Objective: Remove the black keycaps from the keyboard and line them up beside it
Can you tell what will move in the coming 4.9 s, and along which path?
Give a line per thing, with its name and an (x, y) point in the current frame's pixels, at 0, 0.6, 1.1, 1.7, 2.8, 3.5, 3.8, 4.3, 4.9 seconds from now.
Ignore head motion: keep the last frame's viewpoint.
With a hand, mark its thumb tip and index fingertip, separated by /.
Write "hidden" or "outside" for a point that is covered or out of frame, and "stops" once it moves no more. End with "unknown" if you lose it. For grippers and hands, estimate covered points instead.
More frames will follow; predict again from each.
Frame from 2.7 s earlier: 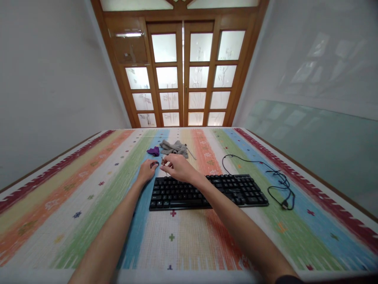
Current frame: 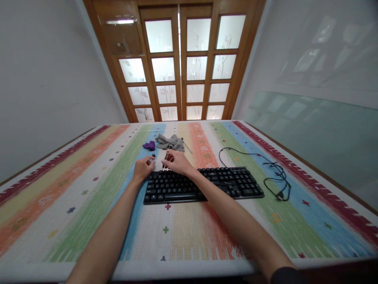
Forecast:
wire keycap puller: (166, 160) (165, 158) (163, 157) (161, 157) (163, 154) stops
black keycap: hidden hidden hidden hidden (161, 163) (160, 162) (158, 161) (157, 158) (155, 157)
left hand: (152, 161)/(155, 160) (159, 168)/(161, 168) (161, 170)/(161, 173) (164, 170)/(161, 173) (163, 167)/(163, 165) (161, 164)/(161, 160) (157, 162)/(158, 158) stops
right hand: (162, 162)/(165, 162) (160, 160)/(163, 161) (158, 157)/(162, 160) (157, 157)/(158, 160) (162, 149)/(164, 152) (161, 148)/(162, 150) (159, 147)/(161, 149) (160, 145)/(164, 147) (159, 145)/(165, 148)

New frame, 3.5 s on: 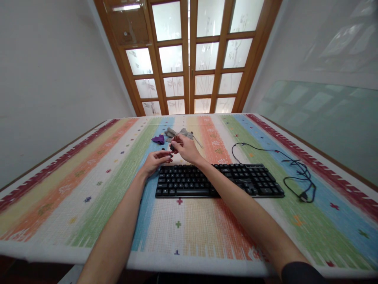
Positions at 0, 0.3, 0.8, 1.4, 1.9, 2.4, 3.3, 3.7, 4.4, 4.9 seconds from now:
wire keycap puller: (172, 147) (171, 146) (172, 145) (173, 145) (175, 145) (175, 147) (175, 151) (196, 155) (198, 159) (196, 160)
black keycap: (171, 155) (168, 155) (168, 152) (166, 151) (168, 152) (166, 155) (165, 157) (167, 154) (167, 149) (167, 149)
left hand: (171, 158)/(171, 153) (168, 155)/(168, 151) (166, 155)/(166, 150) (167, 154)/(166, 150) (170, 154)/(168, 150) (167, 157)/(167, 153) (166, 159)/(165, 157) (166, 156)/(167, 154) (167, 151)/(167, 149) (166, 151)/(168, 150)
right hand: (171, 142)/(173, 144) (170, 141)/(172, 143) (171, 138)/(174, 141) (170, 139)/(176, 142) (170, 140)/(176, 142) (171, 142)/(176, 144) (171, 147)/(176, 149) (194, 153)/(196, 155) (197, 159)/(198, 160) (196, 157)/(197, 158)

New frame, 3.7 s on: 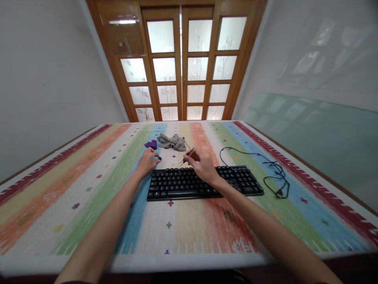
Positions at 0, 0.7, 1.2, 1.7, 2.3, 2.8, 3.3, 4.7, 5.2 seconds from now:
wire keycap puller: (185, 159) (188, 162) (186, 162) (179, 161) (172, 161) (174, 159) (166, 162) (172, 154) (177, 157)
left hand: (159, 161)/(159, 159) (160, 156)/(160, 154) (158, 156)/(160, 155) (161, 159)/(163, 156) (164, 167)/(169, 167) (165, 167)/(170, 169) (164, 171)/(167, 170) (167, 166)/(169, 161) (169, 168)/(170, 161)
right hand: (183, 156)/(186, 158) (187, 162)/(188, 163) (186, 160)/(187, 161) (177, 160)/(179, 162) (169, 162)/(171, 164) (170, 162)/(171, 163) (163, 165)/(163, 166) (170, 148)/(171, 151) (178, 152)/(177, 155)

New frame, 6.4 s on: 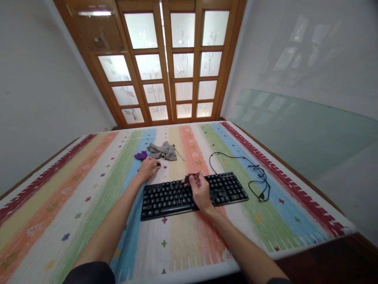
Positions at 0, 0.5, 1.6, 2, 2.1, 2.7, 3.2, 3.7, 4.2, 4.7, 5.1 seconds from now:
wire keycap puller: (188, 178) (186, 180) (187, 180) (187, 180) (187, 180) (186, 180) (184, 181) (175, 184) (170, 181) (164, 181) (166, 173)
left hand: (159, 167)/(160, 165) (154, 168)/(155, 166) (150, 169)/(152, 163) (148, 170)/(149, 162) (147, 170)/(148, 163) (146, 171)/(147, 164) (150, 171)/(151, 167) (161, 182)/(163, 182) stops
right hand: (190, 175)/(188, 176) (188, 177)/(186, 178) (189, 177)/(187, 177) (189, 176)/(187, 177) (189, 177)/(187, 178) (188, 178)/(186, 178) (186, 179)/(184, 179) (176, 185)/(175, 182) (169, 181)/(167, 180) (162, 185)/(161, 186) (163, 174)/(164, 176)

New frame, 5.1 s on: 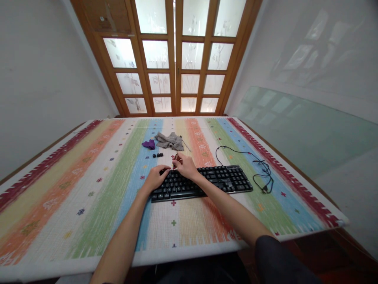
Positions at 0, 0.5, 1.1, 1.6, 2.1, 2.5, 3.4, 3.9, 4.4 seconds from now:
wire keycap puller: (175, 161) (174, 159) (175, 162) (176, 165) (178, 167) (183, 167) (196, 166) (199, 163) (200, 163)
black keycap: hidden (173, 169) (170, 168) (167, 170) (167, 168) (164, 171) (171, 167) (165, 153) (164, 154)
left hand: (169, 170)/(172, 170) (169, 170)/(171, 171) (172, 173)/(173, 165) (170, 173)/(169, 168) (169, 172)/(169, 168) (171, 175)/(172, 172) (174, 170)/(176, 167) (164, 156)/(167, 155) (165, 156)/(167, 156)
right hand: (173, 162)/(173, 163) (171, 156)/(173, 159) (173, 157)/(174, 158) (178, 164)/(176, 164) (180, 168)/(175, 167) (186, 166)/(182, 167) (198, 165)/(195, 165) (203, 162)/(199, 161) (203, 161)/(200, 161)

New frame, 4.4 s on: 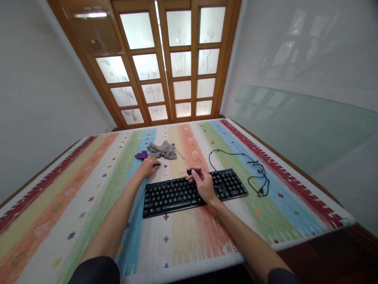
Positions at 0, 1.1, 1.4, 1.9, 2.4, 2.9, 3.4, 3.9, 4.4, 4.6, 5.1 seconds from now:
wire keycap puller: (190, 172) (189, 172) (190, 172) (190, 172) (190, 172) (190, 173) (190, 174) (189, 173) (188, 174) (187, 175) (181, 180)
left hand: (158, 167)/(161, 166) (156, 168)/(158, 160) (154, 168)/(157, 161) (151, 169)/(152, 160) (150, 169)/(152, 160) (147, 169)/(149, 161) (145, 170)/(147, 162) (145, 169)/(148, 162) (144, 170)/(147, 162) (149, 169)/(154, 162) (165, 182)/(171, 181)
right hand: (192, 170)/(190, 170) (192, 170)/(190, 171) (193, 170)/(190, 170) (192, 170)/(190, 170) (192, 170)/(190, 171) (192, 171)/(190, 171) (192, 171)/(190, 171) (192, 171)/(190, 172) (189, 173)/(188, 173) (187, 175)/(185, 174) (182, 181)/(179, 178)

